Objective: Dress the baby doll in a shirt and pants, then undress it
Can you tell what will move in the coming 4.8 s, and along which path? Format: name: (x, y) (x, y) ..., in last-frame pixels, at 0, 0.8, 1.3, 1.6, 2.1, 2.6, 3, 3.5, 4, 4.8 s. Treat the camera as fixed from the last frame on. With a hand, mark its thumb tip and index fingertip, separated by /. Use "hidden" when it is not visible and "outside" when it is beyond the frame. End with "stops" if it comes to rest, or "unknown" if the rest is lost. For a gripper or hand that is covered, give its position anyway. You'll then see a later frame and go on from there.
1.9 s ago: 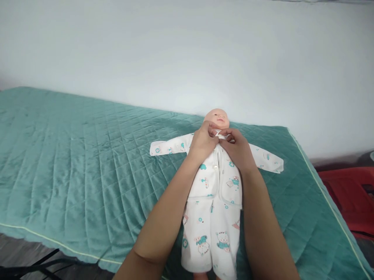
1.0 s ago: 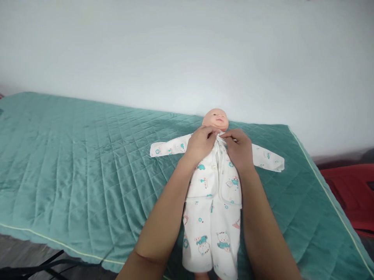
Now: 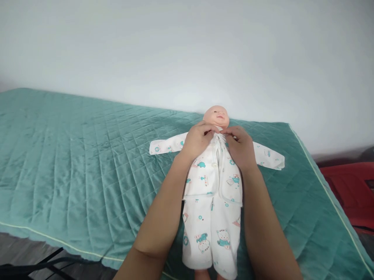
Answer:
left hand: (211, 132)/(221, 133) (213, 135)/(217, 139) (217, 150)/(218, 150) (221, 148)/(221, 149) (219, 152)/(218, 148) (221, 153)/(218, 145) (220, 155)/(218, 147) (218, 152)/(216, 147) (214, 161)/(213, 162) (223, 173)/(216, 174)
right hand: (229, 136)/(220, 134) (221, 148)/(231, 154) (226, 152)/(226, 154) (225, 149)/(224, 149) (217, 157)/(219, 151) (216, 160)/(219, 152) (216, 160)/(217, 152) (215, 161)/(217, 152) (219, 167)/(227, 163) (219, 167)/(223, 180)

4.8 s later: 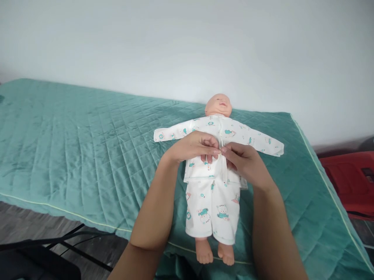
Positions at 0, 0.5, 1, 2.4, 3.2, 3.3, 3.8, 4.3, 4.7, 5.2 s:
left hand: (224, 152)/(217, 155) (224, 153)/(218, 154) (223, 156)/(218, 155) (215, 157)/(216, 152) (215, 135)/(214, 138) (213, 130)/(215, 129) (214, 132)/(224, 133) (213, 128)/(228, 116) (213, 128)/(224, 118) (213, 129)/(223, 125)
right hand: (221, 148)/(224, 161) (223, 145)/(223, 162) (227, 143)/(222, 150) (225, 144)/(222, 151) (244, 136)/(241, 137) (237, 138)/(234, 137) (227, 143)/(224, 137) (226, 142)/(224, 135) (221, 133)/(220, 122) (227, 130)/(225, 122)

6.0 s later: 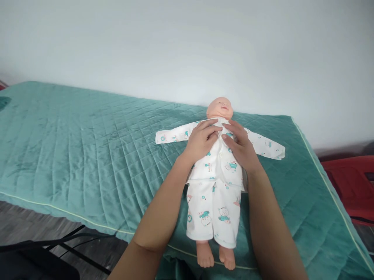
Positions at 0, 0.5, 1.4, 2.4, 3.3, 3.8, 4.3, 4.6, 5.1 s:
left hand: (216, 133)/(223, 131) (215, 133)/(222, 131) (205, 177)/(211, 164) (158, 142)/(162, 130) (154, 134)/(156, 137) (154, 136)/(154, 138) (151, 133)/(151, 137) (153, 134)/(152, 137) (168, 183)/(167, 174)
right hand: (224, 137)/(223, 126) (228, 142)/(224, 134) (230, 183)/(230, 162) (257, 156)/(268, 140) (223, 142)/(225, 140) (264, 152)/(265, 144) (272, 154)/(276, 147) (271, 155)/(276, 148) (251, 197)/(257, 179)

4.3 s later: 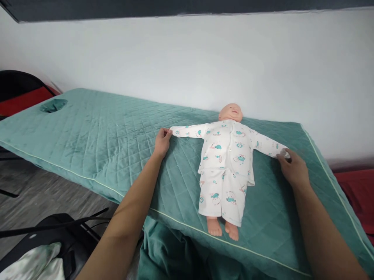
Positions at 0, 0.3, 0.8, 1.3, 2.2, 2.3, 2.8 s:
left hand: (171, 130)/(170, 133) (173, 131)/(171, 133) (184, 169)/(183, 162) (202, 210)/(203, 209) (199, 222)/(203, 219) (204, 226)/(208, 221) (221, 218)/(228, 214)
right hand: (278, 156)/(283, 150) (278, 155)/(283, 150) (256, 187)/(262, 173) (228, 223)/(221, 216) (226, 231)/(221, 223) (237, 232)/(232, 220) (241, 224)/(239, 219)

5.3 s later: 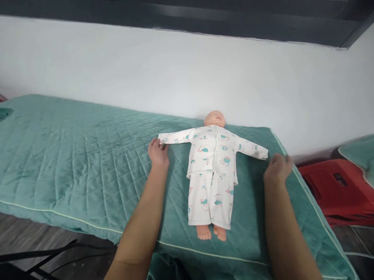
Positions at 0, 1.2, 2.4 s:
left hand: (161, 140)/(159, 138) (172, 142)/(168, 138) (174, 144)/(173, 140)
right hand: (274, 152)/(279, 147) (218, 134)/(219, 128) (212, 143)/(215, 131)

